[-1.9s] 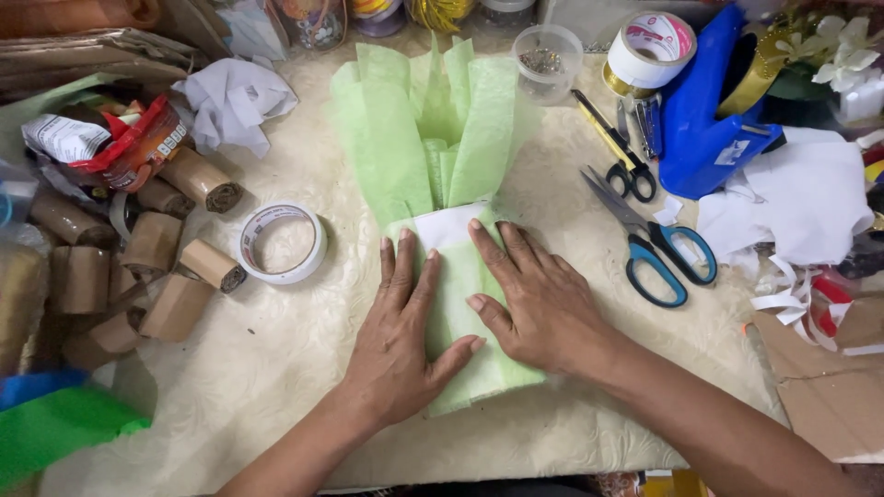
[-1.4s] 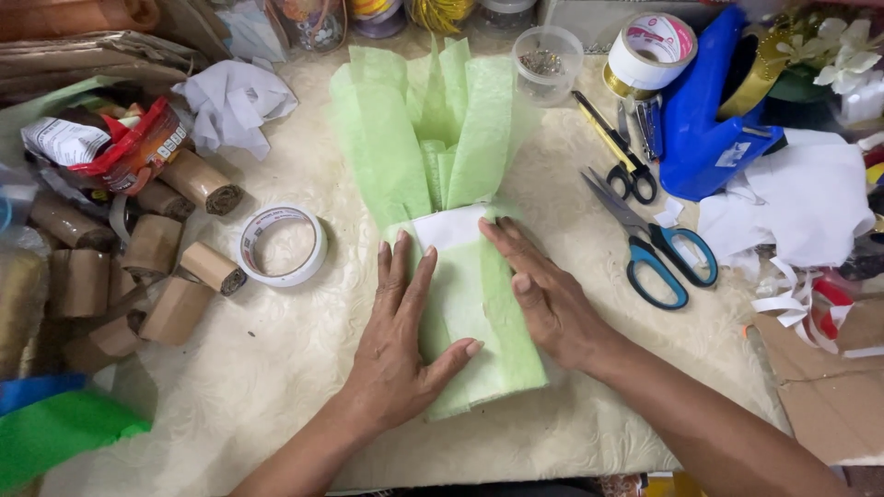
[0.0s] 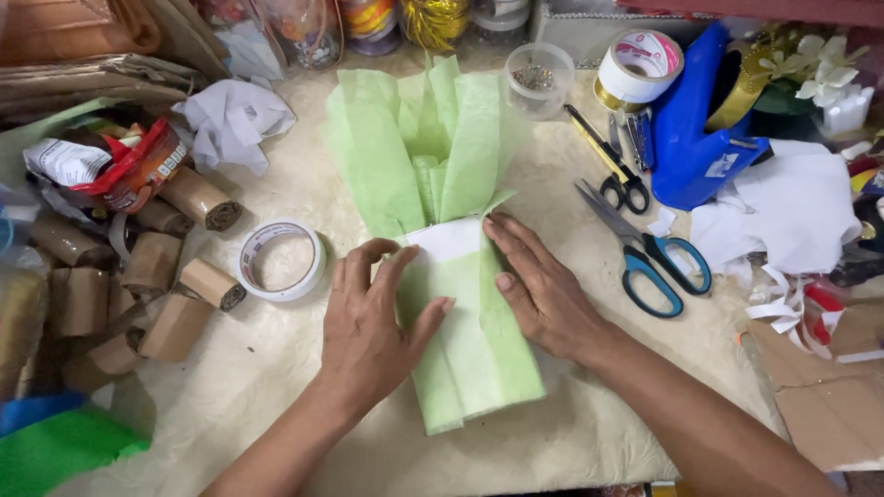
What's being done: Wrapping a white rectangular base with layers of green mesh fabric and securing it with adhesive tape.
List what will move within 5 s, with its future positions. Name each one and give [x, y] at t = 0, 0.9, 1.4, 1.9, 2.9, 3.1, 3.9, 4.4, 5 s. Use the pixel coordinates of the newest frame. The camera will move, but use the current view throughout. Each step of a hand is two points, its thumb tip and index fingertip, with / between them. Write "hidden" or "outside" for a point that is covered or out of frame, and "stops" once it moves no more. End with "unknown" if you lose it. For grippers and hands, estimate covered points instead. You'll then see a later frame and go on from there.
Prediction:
white base wrapped in green mesh fabric: [447, 254] [447, 254] [415, 218] [425, 218] [341, 177] [333, 177] [462, 205] [478, 209] [480, 226]
left hand: [446, 299]/[411, 251] [408, 268]/[397, 257] [385, 220]/[447, 208] [393, 190]/[446, 185] [360, 206]/[407, 203] [360, 203]/[408, 200] [378, 206]/[414, 203] [391, 214]/[389, 184] [399, 216]/[391, 217]
right hand: [501, 272]/[483, 225] [515, 273]/[499, 224] [522, 396]/[489, 300] [495, 401]/[461, 324] [495, 366]/[467, 327] [485, 367]/[459, 333] [563, 264]/[535, 189] [539, 266]/[521, 244] [532, 256]/[513, 258]

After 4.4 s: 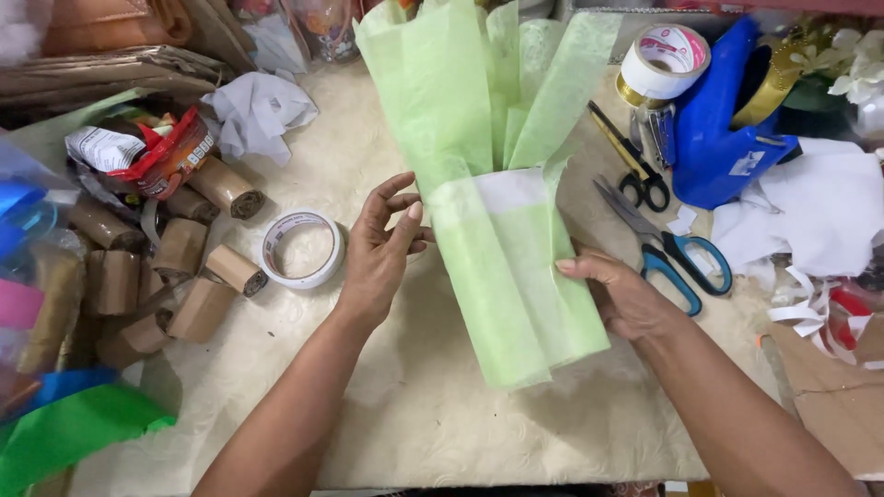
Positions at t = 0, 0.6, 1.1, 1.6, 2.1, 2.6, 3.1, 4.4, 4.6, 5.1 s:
white base wrapped in green mesh fabric: [497, 204] [499, 221] [493, 221] [493, 221] [486, 231] [484, 232] [484, 239] stops
left hand: [411, 207]/[409, 177] [419, 209]/[411, 210] [409, 204]/[403, 206] [416, 205]/[399, 201] [416, 210]/[407, 206] [405, 204]/[401, 212] [426, 224]/[412, 205] [418, 216]/[409, 219] [419, 215]/[412, 210] [469, 260]/[425, 272]
right hand: [557, 263]/[539, 241] [551, 253]/[531, 254] [534, 255]/[525, 261] [531, 253]/[527, 267] [534, 256]/[523, 264] [526, 262]/[518, 267] [526, 266]/[514, 264] [516, 266]/[506, 272] [515, 269]/[506, 262] [519, 271]/[529, 237]

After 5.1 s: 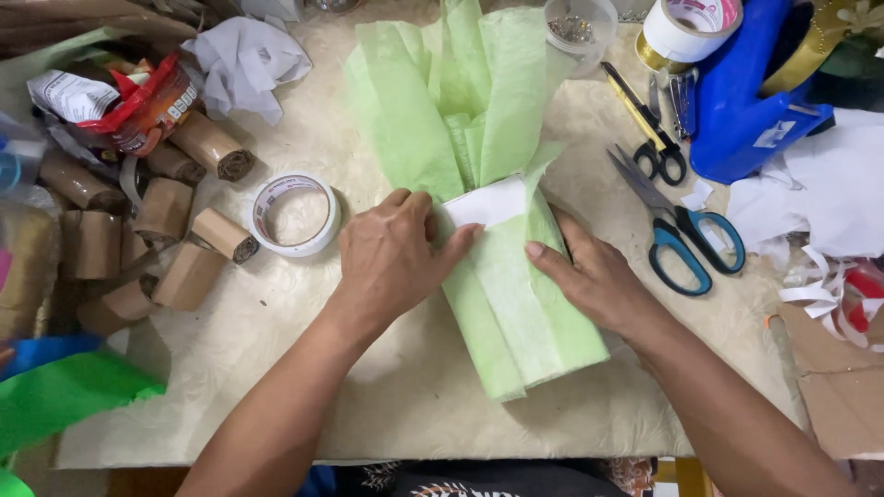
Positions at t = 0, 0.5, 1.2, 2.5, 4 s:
left hand: [471, 228]/[423, 241] [435, 221]/[422, 245] [411, 224]/[410, 246] [427, 202]/[409, 233] [449, 219]/[445, 202]
right hand: [524, 241]/[535, 206] [486, 257]/[466, 222] [475, 257]/[455, 223] [474, 257]/[452, 219] [507, 222]/[482, 178]

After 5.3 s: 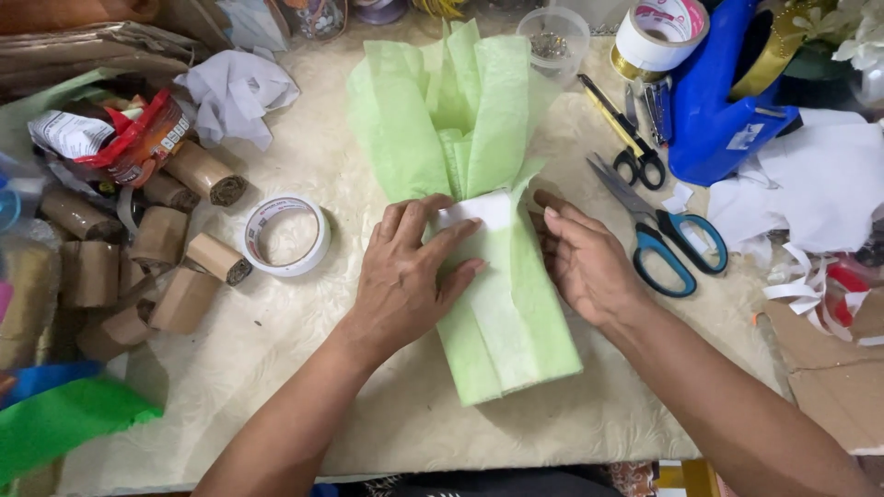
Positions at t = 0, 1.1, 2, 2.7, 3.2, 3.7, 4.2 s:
left hand: [481, 260]/[476, 224] [480, 262]/[470, 223] [479, 258]/[472, 223] [477, 256]/[470, 225] [423, 228]/[448, 205] [575, 263]/[587, 250] [571, 243]/[615, 207]
right hand: [549, 213]/[540, 190] [521, 237]/[518, 192] [509, 276]/[528, 285] [569, 206]/[582, 166] [597, 213]/[581, 164] [620, 266]/[584, 176] [625, 261]/[598, 170]

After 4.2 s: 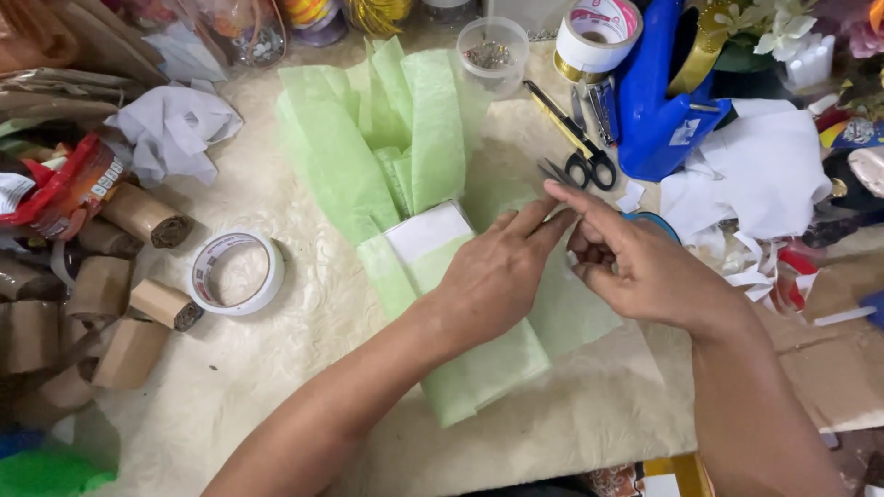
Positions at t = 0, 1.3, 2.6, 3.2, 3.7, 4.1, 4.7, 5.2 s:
small piece of white tape: hidden [556, 247] [625, 229] [677, 165] [685, 137] stops
left hand: [528, 254]/[567, 214] [544, 236]/[540, 247] [541, 227]/[539, 241] [548, 229]/[541, 242] [548, 228]/[540, 243] [543, 228]/[541, 246] [545, 230]/[542, 242] [536, 244]/[542, 240]
right hand: [581, 268]/[545, 180] [586, 250]/[573, 257] [630, 223]/[635, 226] [696, 172]/[682, 161] [711, 173]/[683, 140] [686, 211]/[686, 139] [598, 216]/[590, 224] [574, 273]/[562, 254]

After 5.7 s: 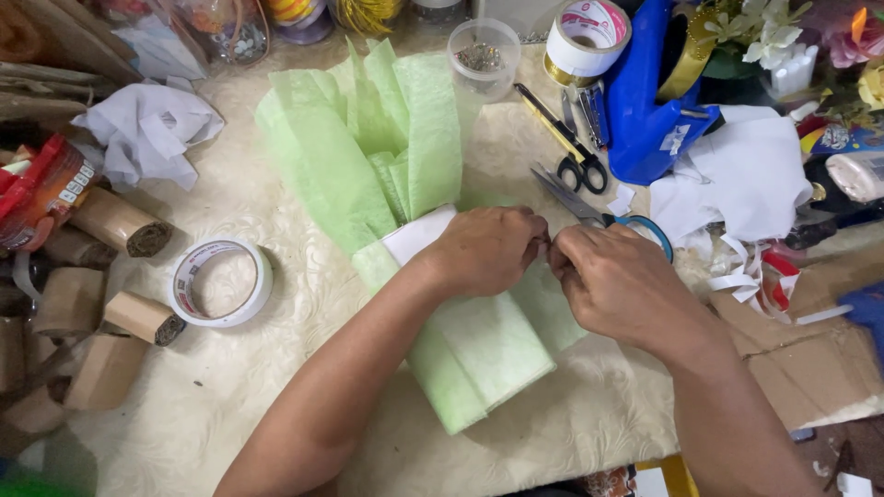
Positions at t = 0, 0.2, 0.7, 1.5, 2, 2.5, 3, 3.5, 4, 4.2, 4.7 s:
small piece of white tape: hidden hidden hidden hidden hidden hidden [578, 289] [610, 237] [560, 161] [558, 156] [503, 120]
left hand: [534, 242]/[536, 247] [536, 241]/[533, 251] [533, 243]/[534, 257] [533, 238]/[532, 245] [532, 235]/[530, 247] [537, 236]/[532, 249] [535, 233]/[535, 242] [550, 233]/[576, 199] [552, 167]/[571, 147] [559, 163]/[569, 144] [489, 122]/[509, 100]
right hand: [567, 274]/[564, 272] [570, 272]/[566, 275] [582, 287]/[579, 292] [575, 274]/[569, 268] [556, 275]/[562, 260] [568, 273]/[572, 273] [591, 289]/[593, 296] [619, 233]/[627, 237] [557, 157]/[574, 161] [565, 160]/[563, 164] [555, 196]/[501, 127]

